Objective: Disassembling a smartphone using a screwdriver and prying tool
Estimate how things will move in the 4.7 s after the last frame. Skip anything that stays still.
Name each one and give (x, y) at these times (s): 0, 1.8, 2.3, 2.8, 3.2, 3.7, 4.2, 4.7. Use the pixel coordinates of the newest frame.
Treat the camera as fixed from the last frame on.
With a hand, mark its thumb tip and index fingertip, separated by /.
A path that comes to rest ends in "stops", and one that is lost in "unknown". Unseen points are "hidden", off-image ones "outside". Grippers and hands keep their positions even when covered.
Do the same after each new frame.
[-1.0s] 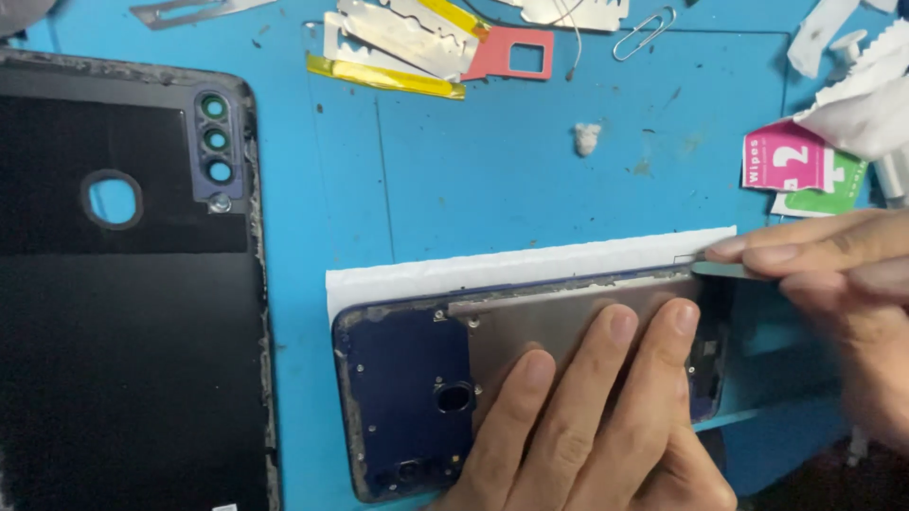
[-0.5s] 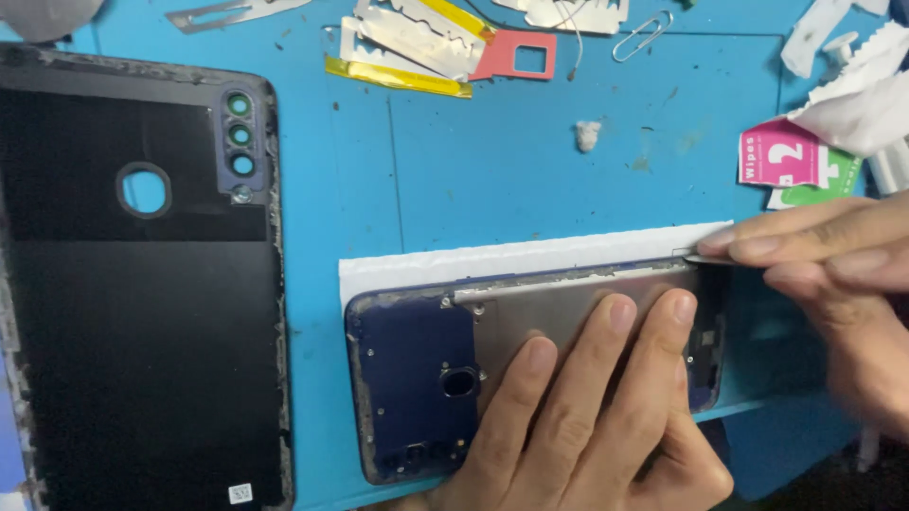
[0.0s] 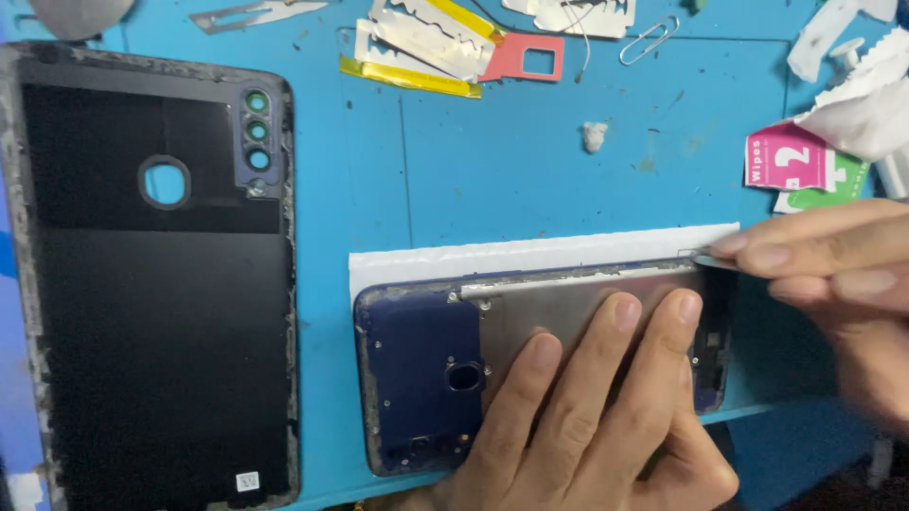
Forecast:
thin metal prying tool: (795, 270) hidden hidden (738, 266) outside (873, 313) (759, 308) (760, 316)
left hand: (676, 400)/(683, 302) (703, 388)/(688, 379) (702, 373)/(707, 366) (745, 465)/(706, 244) (742, 480)/(773, 233) (837, 476)/(736, 269) (604, 328)/(607, 323) (624, 339)/(646, 335)

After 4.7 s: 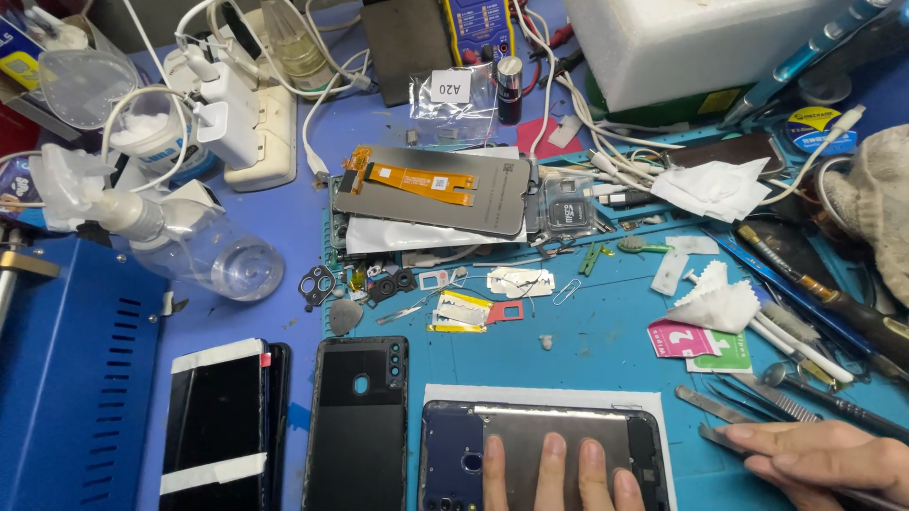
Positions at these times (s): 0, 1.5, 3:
thin metal prying tool: (817, 478) (795, 424) (797, 429)
right hand: (778, 491)/(754, 448) (782, 414)/(743, 412) (825, 423)/(799, 423)

